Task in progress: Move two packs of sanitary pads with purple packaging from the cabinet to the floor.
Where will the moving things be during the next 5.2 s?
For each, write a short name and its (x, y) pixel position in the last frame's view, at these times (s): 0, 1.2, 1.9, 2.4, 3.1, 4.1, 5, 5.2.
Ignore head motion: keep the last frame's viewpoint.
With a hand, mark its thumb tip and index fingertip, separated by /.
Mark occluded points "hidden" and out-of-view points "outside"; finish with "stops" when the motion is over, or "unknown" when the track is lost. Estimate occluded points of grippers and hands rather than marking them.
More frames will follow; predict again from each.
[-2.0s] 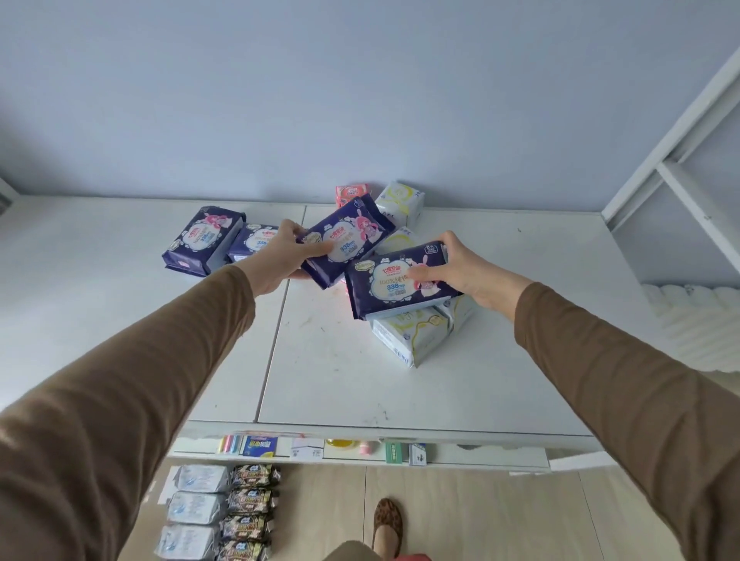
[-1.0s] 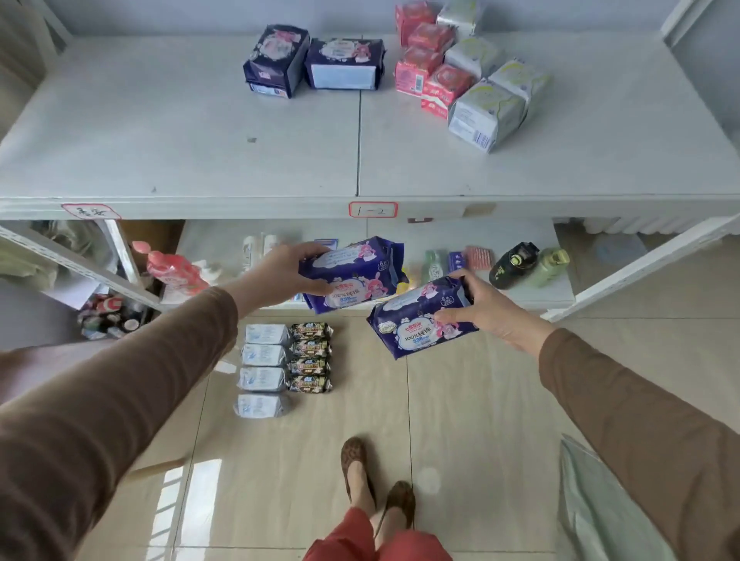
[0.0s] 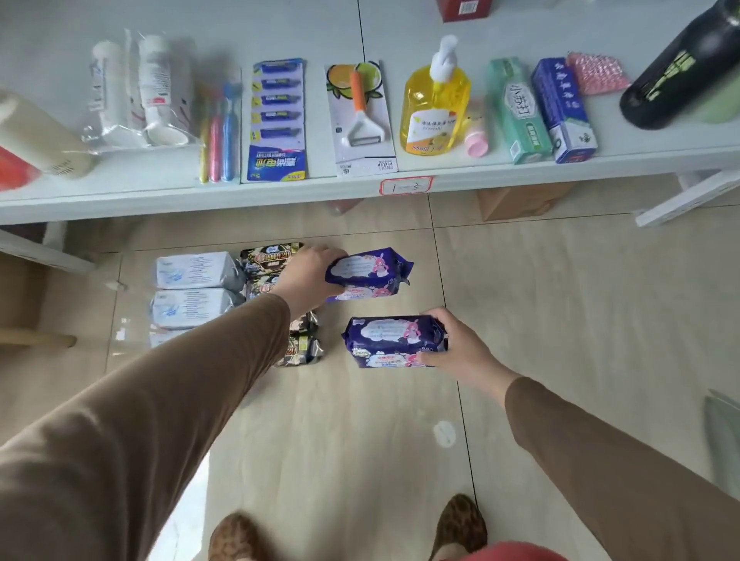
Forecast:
purple sanitary pad pack: (368, 273) (349, 256) stops
purple sanitary pad pack: (395, 340) (351, 286) stops
left hand: (341, 288)/(343, 259) (324, 264)/(324, 239) (317, 280)/(328, 224) unknown
right hand: (422, 360)/(420, 327) (371, 299)/(385, 267) (524, 292)/(518, 242) unknown

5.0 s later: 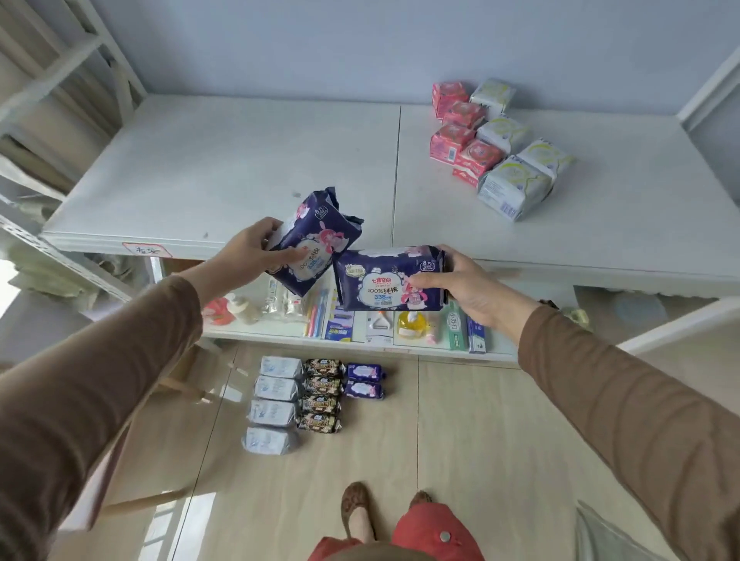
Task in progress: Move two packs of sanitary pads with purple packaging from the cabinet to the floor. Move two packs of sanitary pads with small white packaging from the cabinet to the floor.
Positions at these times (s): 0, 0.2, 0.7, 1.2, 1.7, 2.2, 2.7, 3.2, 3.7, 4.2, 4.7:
purple sanitary pad pack: (312, 241) (323, 313) (347, 420) (365, 428) (366, 406) stops
purple sanitary pad pack: (391, 279) (403, 355) (409, 469) (379, 470) (377, 445) (367, 431) (362, 426) stops
left hand: (306, 254)/(292, 243) (315, 329)/(303, 302) (341, 437)/(330, 402) (355, 437)/(357, 413) (357, 414)/(360, 396) (348, 412)/(351, 394) (342, 417)/(345, 401) (337, 451)/(339, 436) (398, 424)/(397, 397) (456, 291)/(454, 266) (505, 188)/(492, 168)
right hand: (410, 284)/(412, 256) (421, 360)/(425, 328) (423, 480)/(427, 455) (392, 482)/(394, 463) (386, 454)/(390, 439) (376, 442)/(379, 426) (368, 435)/(380, 421) (394, 472)/(403, 458) (461, 432)/(463, 412) (514, 290)/(515, 272) (561, 179)/(581, 179)

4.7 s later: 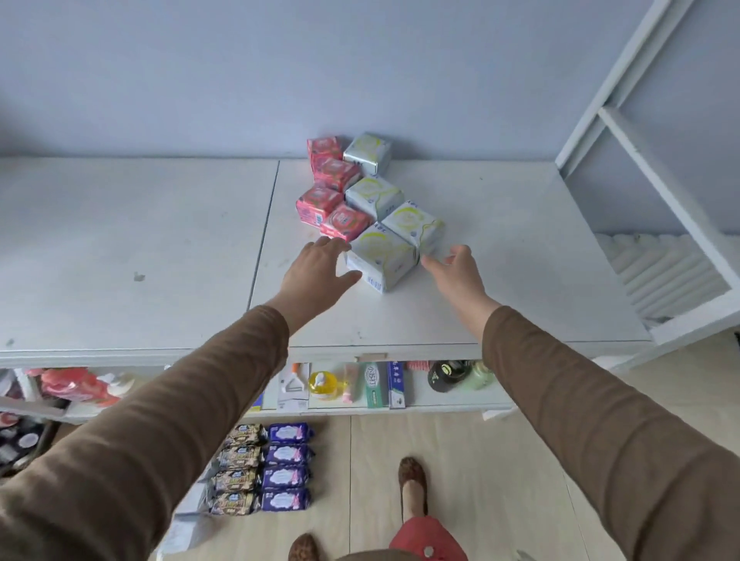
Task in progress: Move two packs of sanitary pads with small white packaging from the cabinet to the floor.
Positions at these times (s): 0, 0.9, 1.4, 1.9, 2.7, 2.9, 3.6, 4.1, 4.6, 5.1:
small white ABC pad pack: (380, 256) (372, 274) (350, 336) (295, 456) (330, 454) (334, 436) (330, 426) stops
small white ABC pad pack: (414, 228) (410, 240) (429, 334) (385, 480) (346, 491) (344, 477) (329, 452) stops
left hand: (356, 272)/(345, 247) (369, 296)/(354, 247) (345, 366)/(319, 332) (291, 484)/(276, 445) (323, 465)/(323, 439) (326, 446)/(326, 424) (310, 440)/(315, 415) (309, 457)/(312, 435) (297, 509)/(301, 481) (309, 465)/(313, 425)
right hand: (421, 255)/(448, 249) (405, 245)/(435, 236) (415, 352)/(459, 324) (383, 507)/(405, 468) (348, 509)/(359, 487) (346, 493)/(354, 471) (336, 464)/(339, 445) (344, 468)/(352, 447) (346, 512)/(350, 489) (383, 466)/(381, 443)

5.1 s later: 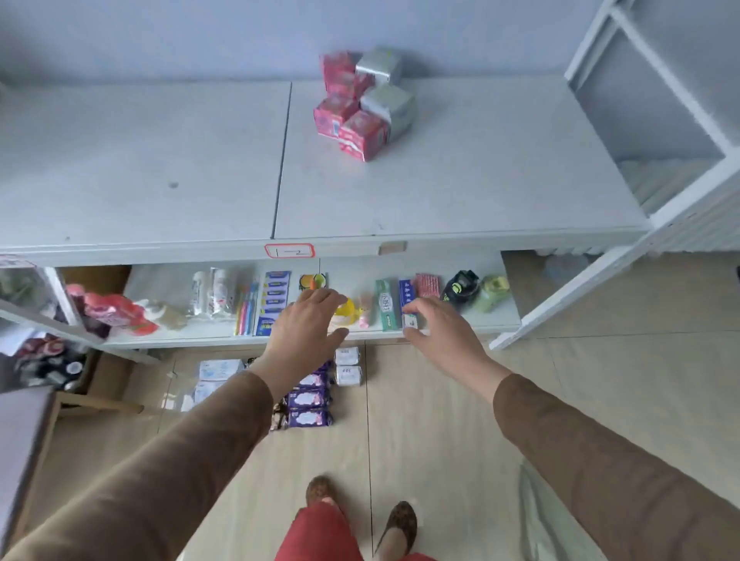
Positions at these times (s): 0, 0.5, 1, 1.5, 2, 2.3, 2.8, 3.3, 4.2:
small white ABC pad pack: (379, 65) (379, 65) (379, 65) (384, 72) (381, 82) (393, 82) (386, 133) (356, 318) (348, 407)
small white ABC pad pack: (388, 108) (388, 108) (388, 108) (385, 115) (406, 121) (427, 122) (436, 195) (397, 385) (358, 443)
left hand: (345, 326)/(345, 296) (340, 201)/(337, 175) (365, 91)/(359, 76) (386, 72)/(372, 48) (384, 99)/(389, 63) (398, 100)/(386, 66) (385, 149)/(359, 111) (357, 337)/(333, 312) (343, 422)/(337, 402)
right hand: (408, 328)/(405, 311) (395, 198)/(395, 185) (398, 95)/(429, 111) (381, 110)/(403, 117) (408, 129)/(419, 99) (425, 140)/(441, 113) (425, 216)/(453, 192) (395, 401)/(416, 380) (362, 460)/(368, 436)

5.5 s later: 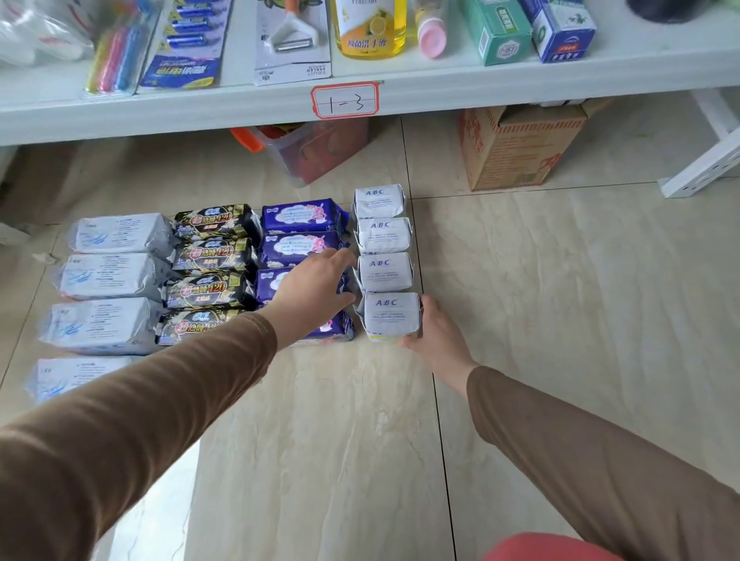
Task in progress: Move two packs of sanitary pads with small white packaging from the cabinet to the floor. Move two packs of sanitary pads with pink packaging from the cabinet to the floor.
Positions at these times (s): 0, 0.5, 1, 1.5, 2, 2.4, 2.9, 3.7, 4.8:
left hand: (352, 294)/(353, 261) (357, 316)/(357, 291) (381, 426)/(354, 327) unknown
right hand: (405, 340)/(410, 309) (433, 368)/(450, 331) (674, 440)/(643, 316) unknown

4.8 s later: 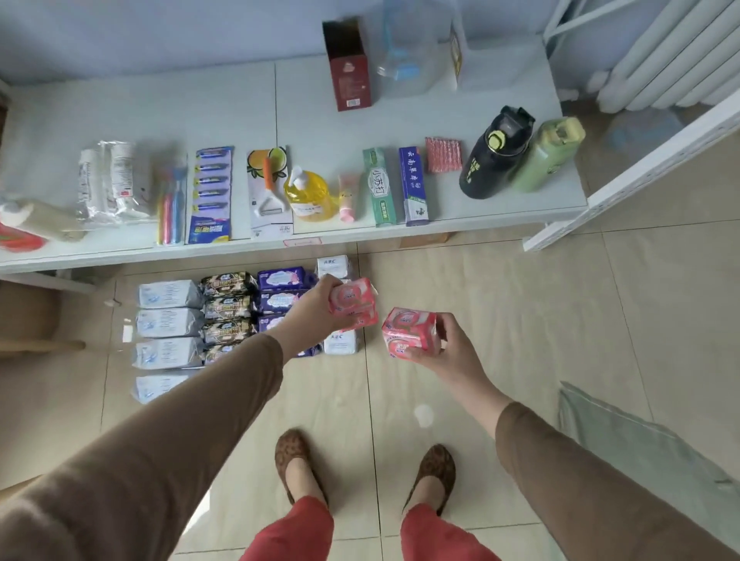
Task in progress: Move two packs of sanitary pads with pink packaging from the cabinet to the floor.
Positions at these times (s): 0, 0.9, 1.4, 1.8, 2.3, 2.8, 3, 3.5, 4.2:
pink sanitary pad pack: (353, 302) (369, 264) (369, 266) (367, 264) (367, 259) (367, 259) (367, 259) (367, 259) hidden
pink sanitary pad pack: (410, 332) (374, 297) (370, 288) (370, 283) (370, 280) (370, 280) (370, 280) (370, 280) hidden
left hand: (365, 321)/(345, 292) (375, 275)/(361, 257) (357, 265)/(357, 250) (352, 266)/(354, 255) (351, 313)/(352, 299) (383, 313)/(381, 276) (394, 183)/(375, 105) outside outside
right hand: (406, 356)/(421, 329) (373, 308)/(378, 292) (370, 298)/(378, 282) (374, 294)/(381, 273) (402, 329)/(407, 308) (487, 312)/(480, 270) (567, 181)/(544, 123) outside outside

